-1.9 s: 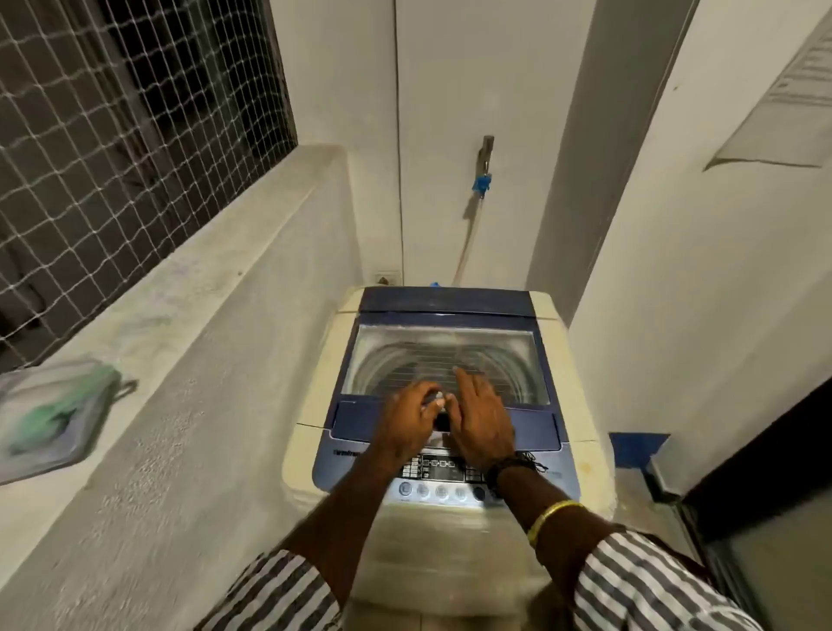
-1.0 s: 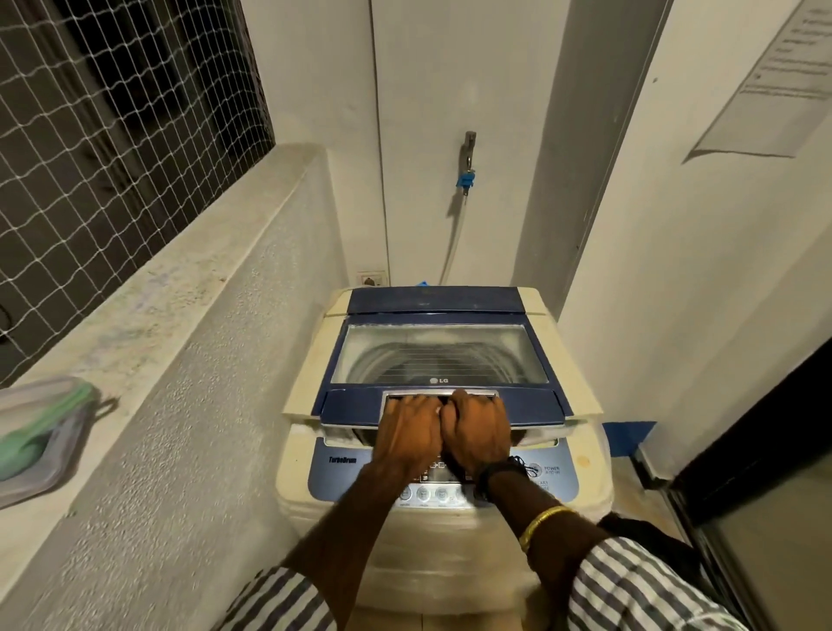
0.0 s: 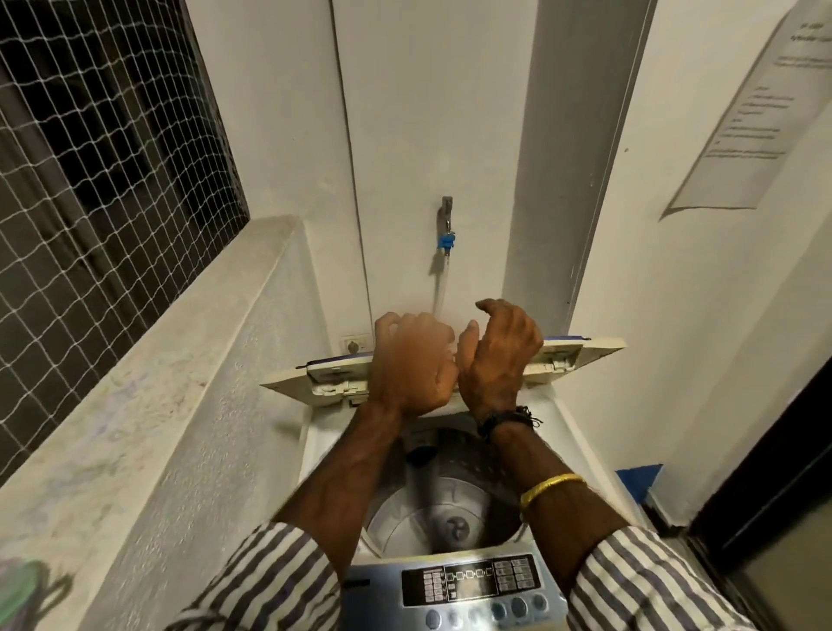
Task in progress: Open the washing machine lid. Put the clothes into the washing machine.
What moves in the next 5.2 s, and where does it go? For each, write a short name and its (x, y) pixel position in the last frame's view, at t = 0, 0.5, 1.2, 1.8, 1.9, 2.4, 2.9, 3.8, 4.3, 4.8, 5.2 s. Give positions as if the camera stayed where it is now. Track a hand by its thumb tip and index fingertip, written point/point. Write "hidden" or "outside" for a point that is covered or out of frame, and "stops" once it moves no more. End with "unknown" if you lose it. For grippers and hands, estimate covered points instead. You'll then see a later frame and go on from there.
washing machine lid: (445, 371) (446, 354) (434, 326) (430, 322) stops
left hand: (447, 357)/(442, 340) (441, 313)/(431, 302) (385, 290)/(375, 266) (394, 278)/(377, 254) (393, 279)/(377, 255) (403, 289)/(379, 261) (430, 341)/(407, 305) (489, 439)/(463, 394) (622, 491)/(617, 499) (742, 576)/(743, 577) (779, 606)/(769, 589)
right hand: (472, 323)/(481, 305) (471, 309)/(490, 312) (481, 270)/(488, 258) (464, 269)/(478, 249) (462, 271)/(479, 249) (460, 285)/(481, 259) (441, 338)/(457, 301) (492, 443)/(520, 401) (629, 501)/(658, 457) (770, 599)/(784, 559) (792, 627)/(817, 613)

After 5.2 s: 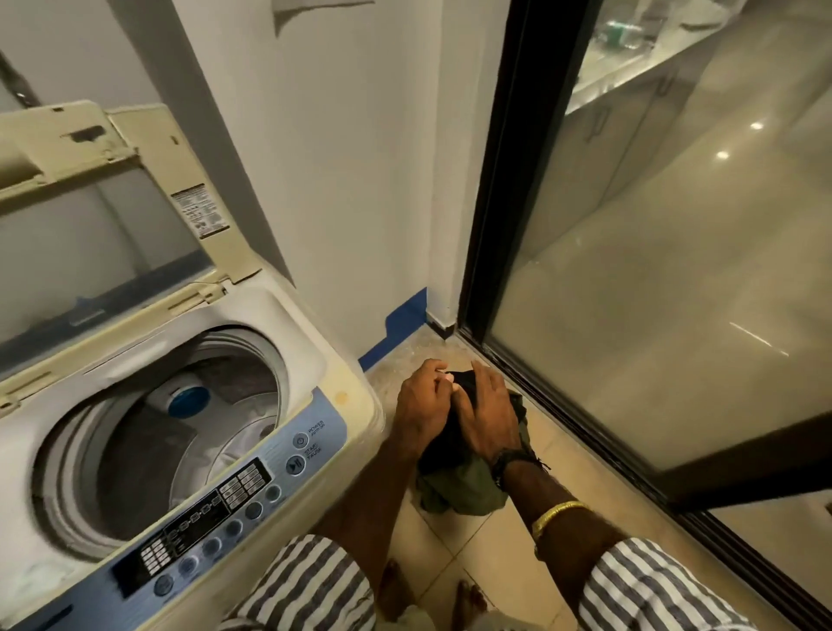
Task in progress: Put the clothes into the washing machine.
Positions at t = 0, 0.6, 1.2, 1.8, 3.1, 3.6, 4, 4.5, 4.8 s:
black garment: (462, 419) (462, 419) (462, 419) (455, 402) (452, 396) (460, 369) (452, 331) (412, 290) (363, 271)
left hand: (447, 374)/(445, 364) (465, 378)/(447, 371) (461, 386)/(439, 383) (456, 407)/(414, 404) (450, 399)/(438, 389) unknown
right hand: (456, 383)/(474, 362) (472, 382)/(488, 374) (468, 389)/(483, 380) (458, 407)/(481, 389) (455, 383)/(458, 382) (459, 349)/(474, 343) (458, 305)/(469, 292) (410, 250)/(411, 239) (360, 224)/(364, 203)

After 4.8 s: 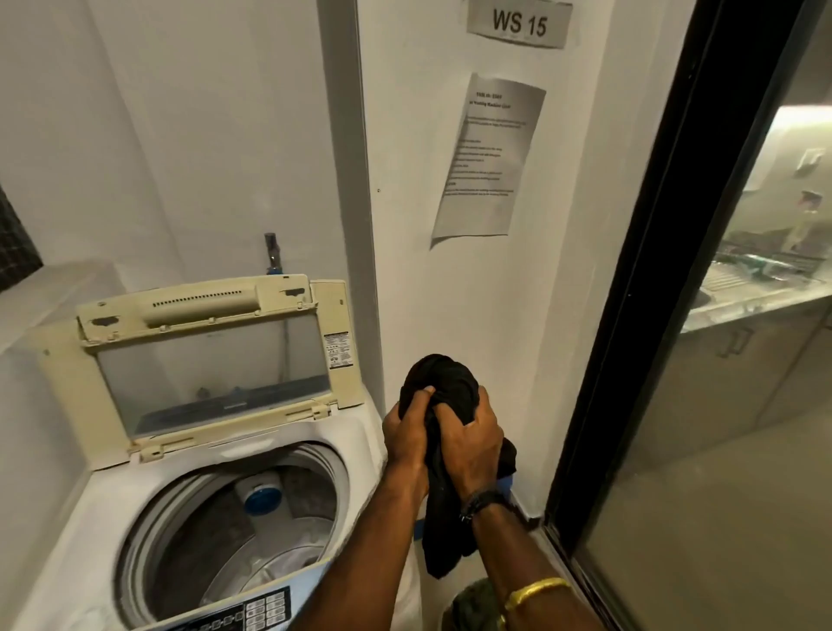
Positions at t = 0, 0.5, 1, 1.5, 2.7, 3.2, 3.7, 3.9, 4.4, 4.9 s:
black garment: (439, 436) (349, 417) (267, 429) (266, 543) (266, 543) (266, 543) (266, 543) (266, 543) hidden hidden
olive green cloth: (473, 609) (473, 609) (473, 609) (473, 609) (473, 609) (473, 609) (473, 609) (473, 609) (473, 609) (532, 586)
left hand: (432, 394)/(434, 395) (329, 362)/(325, 360) (228, 381)/(222, 375) (233, 427)/(219, 419) (407, 428)/(408, 439) (497, 480)/(495, 488) (533, 552)/(524, 550) (538, 577)/(508, 568) (526, 627)/(492, 610) outside/(482, 626)
right hand: (440, 401)/(451, 382) (339, 386)/(358, 355) (246, 406)/(259, 378) (235, 445)/(250, 404) (422, 435)/(422, 464) (510, 483)/(511, 506) (541, 558)/(545, 560) (540, 587)/(545, 586) outside/(540, 630) outside

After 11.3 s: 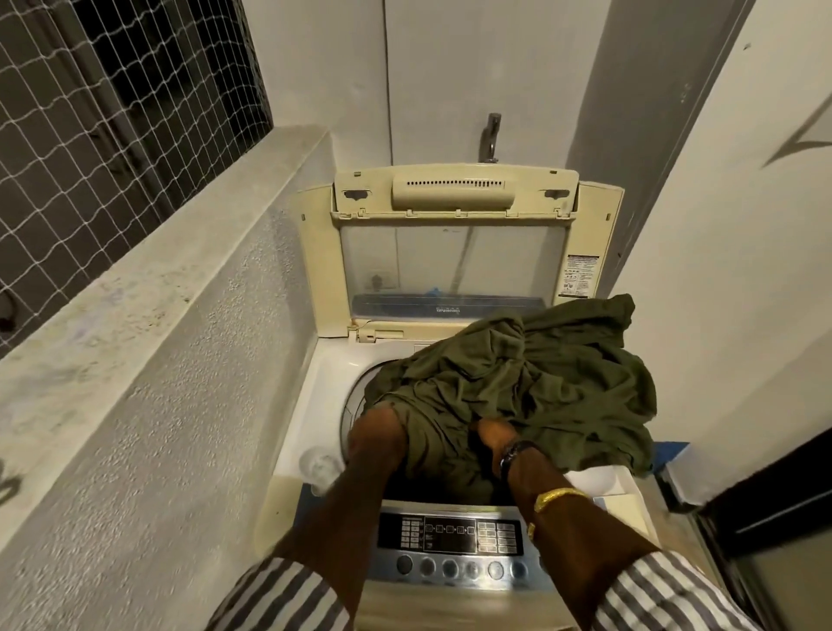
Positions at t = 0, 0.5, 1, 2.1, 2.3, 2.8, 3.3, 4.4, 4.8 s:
olive green cloth: (514, 390) (520, 401) (531, 413) (518, 422) (513, 422) (482, 420) (445, 437) (437, 443) (437, 443)
left hand: (393, 416)/(385, 419) (487, 376)/(481, 352) (507, 401)/(497, 373) (451, 410)/(450, 399) (450, 410)/(451, 400) (457, 398)/(453, 363) (456, 448)/(456, 427) (666, 436)/(671, 442) (747, 533)/(753, 539)
right hand: (476, 427)/(477, 430) (541, 363)/(549, 345) (549, 403)/(551, 397) (540, 405)/(582, 365) (556, 404)/(567, 401) (501, 393)/(502, 381) (458, 439)/(460, 425) (686, 449)/(686, 475) (769, 545)/(771, 569)

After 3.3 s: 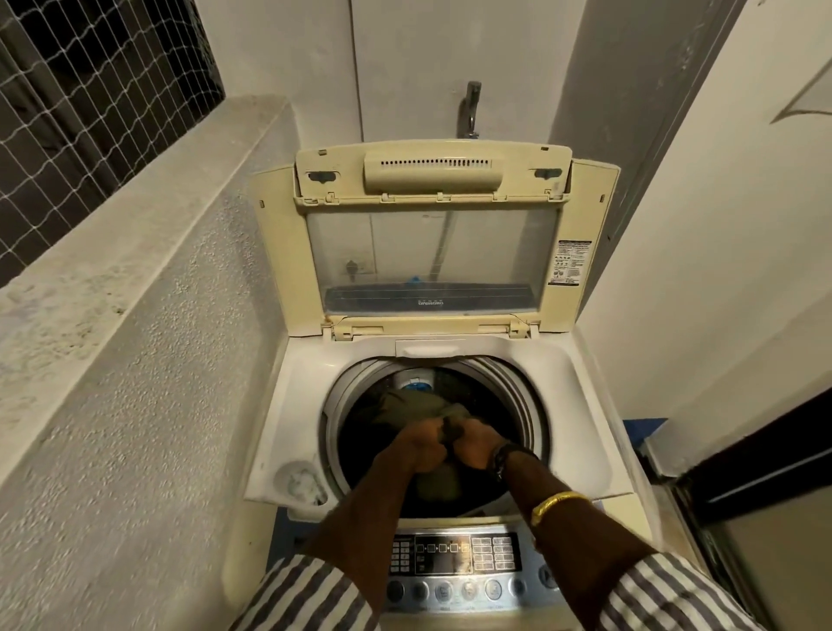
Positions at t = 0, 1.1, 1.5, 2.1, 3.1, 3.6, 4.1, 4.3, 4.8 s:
purple, orange and cream patterned cloth: hidden (601, 599) (601, 599) (601, 599) (604, 605) (618, 613) (613, 613) (604, 613) (596, 616)
left hand: (445, 452)/(443, 427) (667, 435)/(672, 441) (746, 528)/(750, 532) (728, 624)/(708, 608) outside/(613, 600) (650, 598)/(634, 616) (621, 591)/(610, 595) (612, 601)/(616, 600) (607, 605)/(613, 596)
right hand: (447, 441)/(447, 425) (687, 448)/(688, 476) (766, 538)/(769, 563) (733, 622)/(734, 625) outside/(622, 620) (647, 622)/(635, 620) (663, 581)/(661, 583) (632, 571)/(633, 559) (601, 577)/(618, 541)

